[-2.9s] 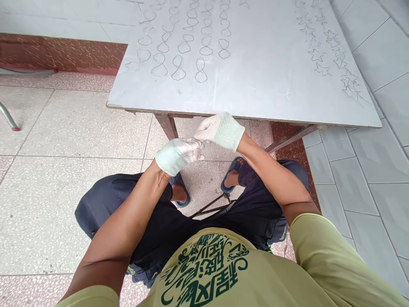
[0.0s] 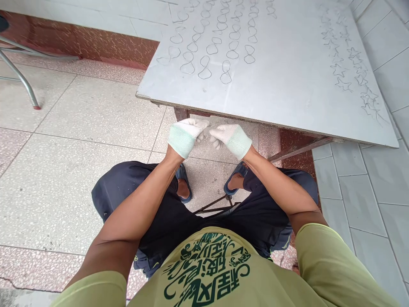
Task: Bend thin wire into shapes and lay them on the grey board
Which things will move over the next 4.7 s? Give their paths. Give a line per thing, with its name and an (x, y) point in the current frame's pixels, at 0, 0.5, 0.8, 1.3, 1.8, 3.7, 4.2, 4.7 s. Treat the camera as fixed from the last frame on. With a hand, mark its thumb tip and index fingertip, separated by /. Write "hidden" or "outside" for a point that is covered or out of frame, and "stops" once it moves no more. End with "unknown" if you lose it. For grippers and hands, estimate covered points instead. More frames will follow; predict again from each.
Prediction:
thin wire piece: (208, 130) (201, 125) (201, 125) (203, 121) (204, 124) (212, 129) stops
left hand: (210, 122)/(207, 129) (198, 113)/(198, 121) unknown
right hand: (206, 132)/(212, 141) (206, 125)/(212, 137) (199, 137)/(199, 146) (207, 128)/(200, 134) (209, 134)/(205, 139) (217, 126)/(214, 134) unknown

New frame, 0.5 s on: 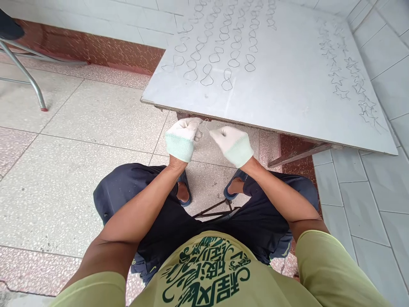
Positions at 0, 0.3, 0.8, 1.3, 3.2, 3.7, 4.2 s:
thin wire piece: (202, 129) (202, 129) (204, 125) (205, 128) (213, 133) stops
right hand: (207, 129)/(213, 141) (200, 140)/(199, 149) (208, 132)/(201, 138) (210, 138)/(206, 142) (217, 130)/(215, 138) unknown

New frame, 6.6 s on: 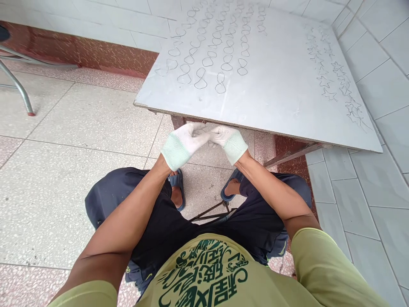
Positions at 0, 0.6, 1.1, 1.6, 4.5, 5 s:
thin wire piece: (208, 130) (202, 131) (208, 136) (208, 134) (218, 129) (222, 131)
left hand: (210, 130)/(205, 134) (202, 117)/(200, 144) (213, 142)/(205, 150) (209, 136)/(206, 139) (220, 139)/(213, 142) unknown
right hand: (201, 134)/(207, 141) (197, 139)/(208, 148) (202, 139)/(214, 147) (203, 133)/(212, 142) (214, 112)/(219, 130) (215, 122)/(223, 132)

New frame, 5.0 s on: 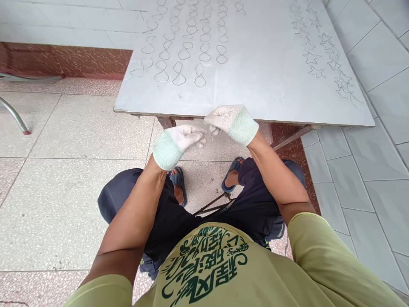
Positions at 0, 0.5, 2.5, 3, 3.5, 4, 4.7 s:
thin wire piece: (206, 126) (204, 127) (202, 133) (201, 133) (199, 131) (198, 122) (193, 125)
right hand: (198, 118)/(207, 127) (198, 116)/(206, 128) (201, 128)/(210, 134) stops

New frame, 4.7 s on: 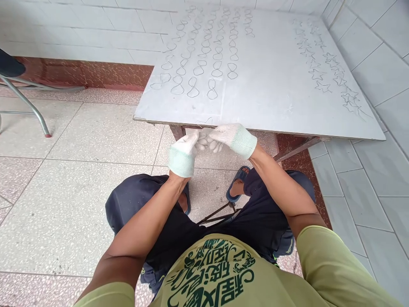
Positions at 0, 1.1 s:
left hand: (199, 125)/(201, 140) (189, 124)/(190, 132)

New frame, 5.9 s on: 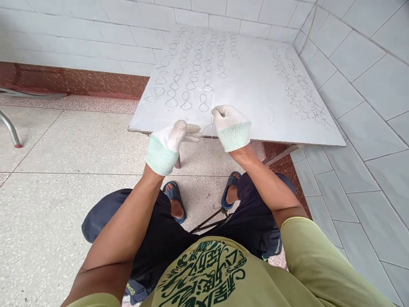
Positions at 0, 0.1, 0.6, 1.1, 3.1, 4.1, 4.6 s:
thin wire piece: (208, 126) (208, 126) (205, 127) (175, 123) (201, 145) stops
left hand: (195, 120)/(199, 133) (199, 124)/(201, 134) (183, 117)/(183, 125) (136, 102)/(140, 114) (196, 148)/(196, 150) unknown
right hand: (215, 109)/(209, 120) (216, 109)/(209, 120) (216, 113)/(216, 125) unknown

